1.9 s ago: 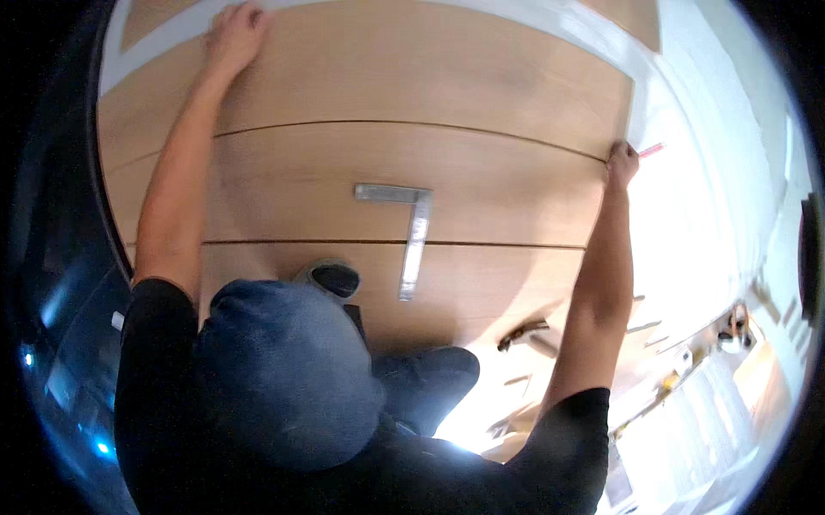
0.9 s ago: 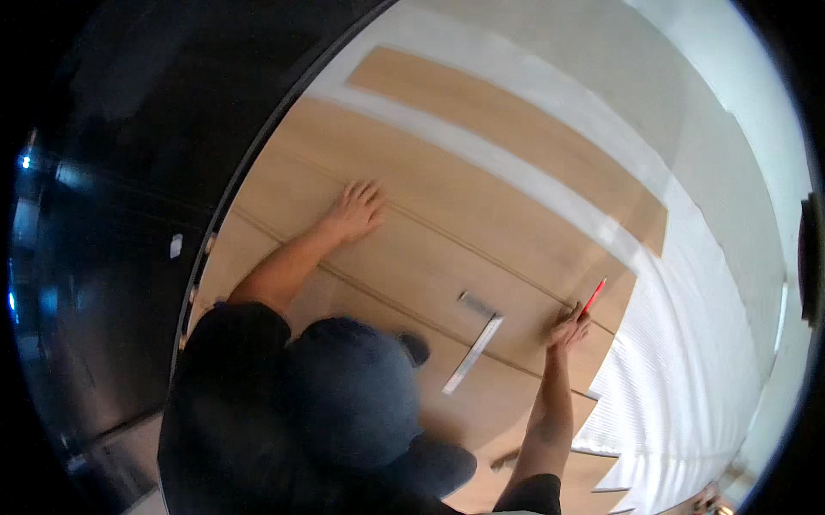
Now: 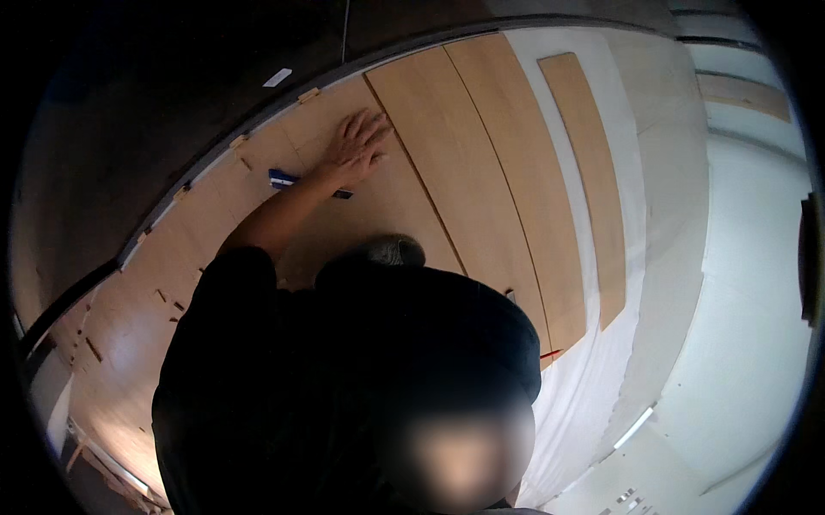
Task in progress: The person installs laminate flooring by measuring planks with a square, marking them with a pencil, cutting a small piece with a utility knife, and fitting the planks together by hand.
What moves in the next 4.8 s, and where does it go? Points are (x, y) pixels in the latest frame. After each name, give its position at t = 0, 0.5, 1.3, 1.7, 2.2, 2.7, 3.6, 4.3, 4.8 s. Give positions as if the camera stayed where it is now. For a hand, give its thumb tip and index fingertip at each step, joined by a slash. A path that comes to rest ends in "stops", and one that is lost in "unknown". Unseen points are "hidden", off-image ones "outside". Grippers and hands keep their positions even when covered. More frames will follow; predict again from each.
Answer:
red pencil: (550, 354) (499, 222) (477, 208) (476, 208) (468, 211) (625, 386) hidden (273, 441) (267, 434)
left hand: (383, 157)/(390, 127) (385, 158)/(393, 134) (379, 171)/(396, 153) (376, 174)/(396, 155) (371, 168)/(388, 160) (350, 145)/(373, 139) (511, 115)/(533, 121) (475, 450)/(476, 451) (374, 456)/(366, 460)
right hand: (512, 354)/(524, 349) (468, 249)/(482, 227) (451, 230)/(463, 206) (450, 231)/(462, 207) (446, 230)/(456, 206) (603, 373)/(651, 366) outside (286, 429)/(280, 435) (279, 422)/(277, 431)

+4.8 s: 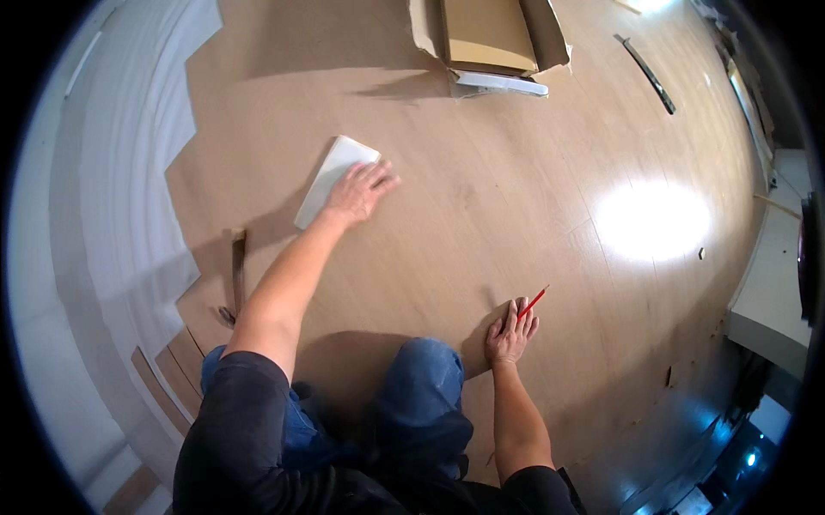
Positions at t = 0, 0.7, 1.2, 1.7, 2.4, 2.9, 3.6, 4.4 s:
red pencil: (531, 304) (550, 138) (495, 24) (464, 49) outside (216, 508) (224, 462) (179, 401)
metal try square: (246, 419) (246, 419) (246, 419) (246, 419) (246, 419) (246, 419) (246, 419) (195, 404)
long laminate plank: (487, 31) (487, 31) outside outside (327, 492) outside outside (293, 482)
left hand: (374, 192)/(394, 175) (380, 131)/(378, 103) (379, 140)/(375, 111) (385, 128)/(381, 102) (371, 146)/(405, 164) (396, 502)/(406, 485) (370, 514)/(366, 511) (307, 457)/(307, 455)
right hand: (500, 323)/(515, 301) (509, 147)/(532, 136) (452, 51)/(484, 33) (445, 79)/(462, 59) outside (229, 510)/(226, 499) (237, 450)/(234, 454) (197, 396)/(192, 396)

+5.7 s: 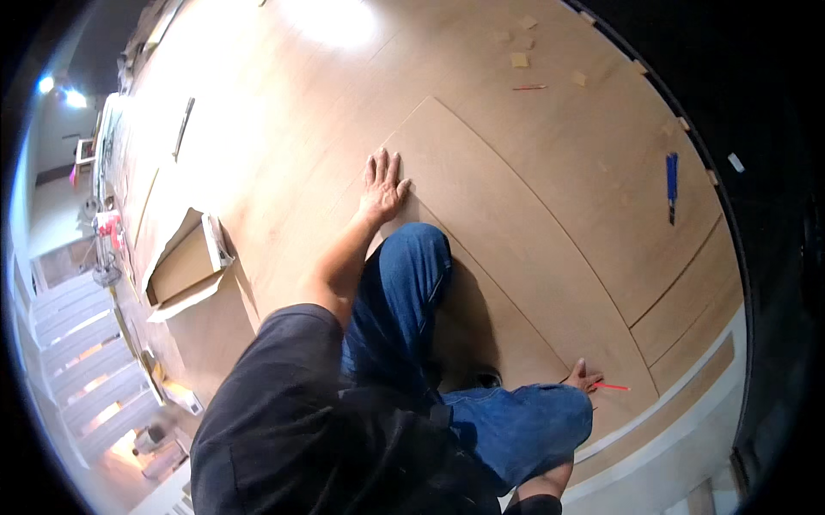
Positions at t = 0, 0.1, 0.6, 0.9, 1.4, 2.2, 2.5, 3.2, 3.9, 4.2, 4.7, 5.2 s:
red pencil: (611, 386) (612, 392) (610, 392) (612, 392) (608, 379) (605, 376) stops
long laminate plank: (526, 251) (525, 246) (513, 236) (510, 235) (502, 223) (503, 221) (500, 221) (504, 234) (513, 228) (506, 226) (513, 240) (515, 235)
left hand: (408, 182)/(394, 155) (410, 182)/(399, 157) (404, 175)/(395, 152) (402, 180)/(392, 155) (388, 167)/(376, 148) (388, 162)/(372, 145) (386, 162)/(370, 145) (380, 157)/(365, 141) (380, 160)/(365, 143) (384, 159)/(366, 143) (379, 154)/(364, 137) (375, 157)/(360, 141)
right hand: (580, 359)/(603, 375) (582, 366)/(605, 381) (583, 365)/(605, 380) (583, 364)/(605, 379) (577, 355)/(602, 369) (570, 353)/(600, 366) (569, 351)/(599, 365) (565, 346)/(594, 361) stops

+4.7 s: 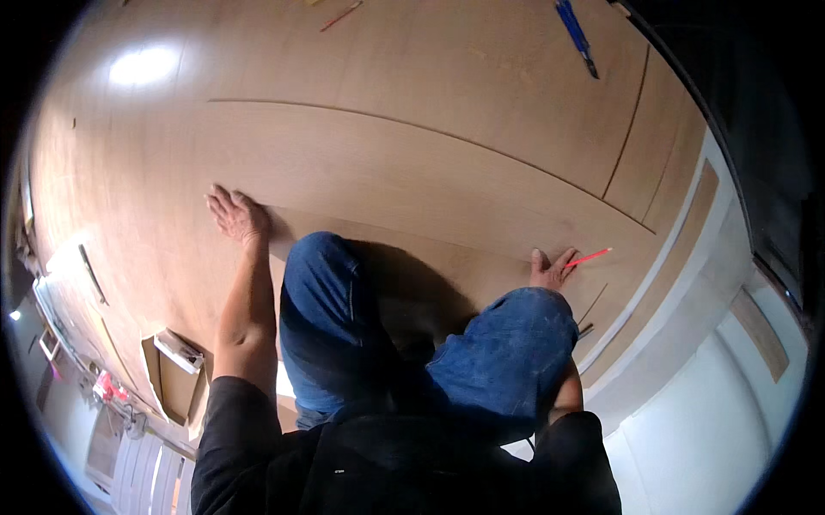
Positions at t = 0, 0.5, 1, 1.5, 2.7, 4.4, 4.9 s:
red pencil: (588, 257) (592, 262) (594, 261) (590, 260) (583, 259) (580, 238) (557, 229)
long laminate plank: (419, 187) (420, 179) (405, 174) (398, 179) (430, 186) (451, 201) (516, 213)
left hand: (238, 190)/(216, 184) (238, 194)/(216, 189) (246, 193)/(222, 188) (242, 189)/(220, 187) (235, 188)/(212, 185) (215, 208)/(199, 192) (514, 205)/(532, 193)
right hand: (535, 253)/(575, 251) (537, 248)/(574, 246) (544, 253)/(582, 251) (540, 253)/(577, 251) (532, 251)/(572, 251) (523, 229)/(554, 220) (519, 232)/(553, 222)

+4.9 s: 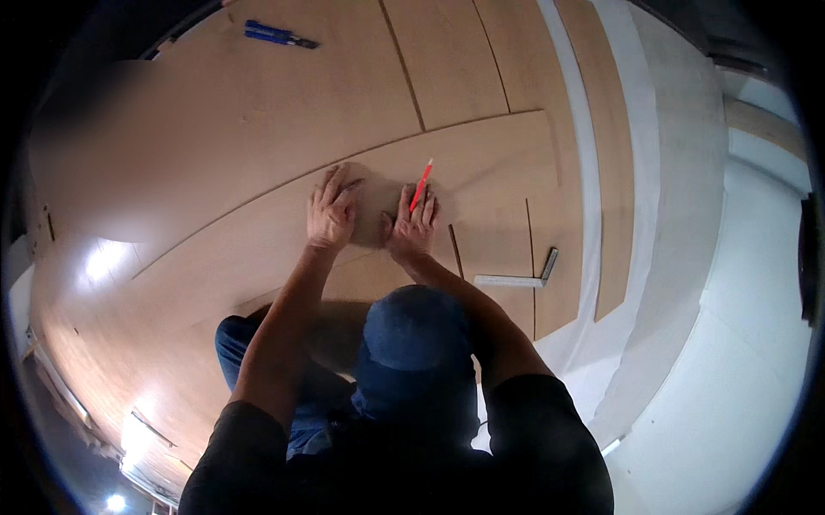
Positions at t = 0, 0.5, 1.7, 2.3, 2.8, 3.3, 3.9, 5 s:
red pencil: (420, 187) (503, 191) (555, 101) (552, 97) (550, 97) (550, 98) (563, 273) (532, 257)
metal try square: (523, 281) (523, 281) (523, 281) (523, 281) (523, 281) (523, 281) (530, 279) (510, 265)
long laminate plank: (361, 206) (355, 212) (373, 204) (378, 203) (376, 203) (376, 202) (352, 201) (280, 180)
left hand: (350, 202)/(357, 180) (364, 202)/(372, 178) (353, 202)/(367, 176) (356, 202)/(368, 177) (355, 201)/(367, 177) (356, 204)/(366, 177) (333, 203)/(336, 179) (131, 123)/(146, 92)
right hand: (386, 216)/(410, 185) (468, 206)/(478, 182) (539, 99)/(537, 103) (535, 95)/(536, 103) (536, 95)/(537, 103) (537, 97)/(536, 101) (549, 266)/(560, 263) (519, 258)/(533, 250)

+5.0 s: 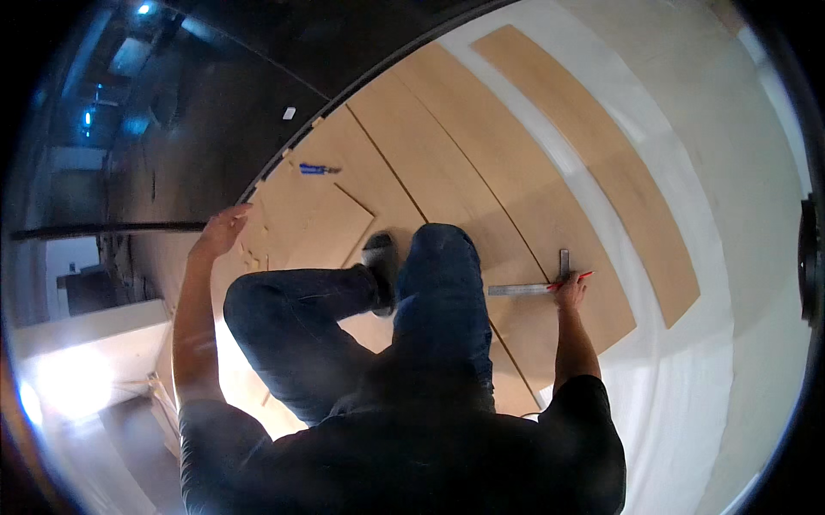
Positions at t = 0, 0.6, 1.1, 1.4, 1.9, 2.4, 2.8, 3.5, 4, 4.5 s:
red pencil: (574, 279) (576, 250) (506, 234) (498, 253) (496, 252) (494, 248) (493, 248) (536, 149) (532, 145) (489, 168)
metal try square: (536, 288) (544, 265) (483, 158) (505, 115) (500, 113) (495, 118) (492, 120) (507, 114) (508, 115) (501, 118)
left hand: (243, 219)/(248, 208) (420, 171)/(434, 161) (498, 153)/(508, 144) (521, 114)/(527, 106) stops
right hand: (560, 284)/(573, 273) (570, 256)/(577, 242) (501, 231)/(519, 220) (489, 250)/(510, 243) (492, 246)/(511, 240) (491, 243)/(510, 238) (491, 243)/(510, 237) (531, 140)/(538, 145) (527, 141)/(536, 141) (486, 165)/(496, 161)

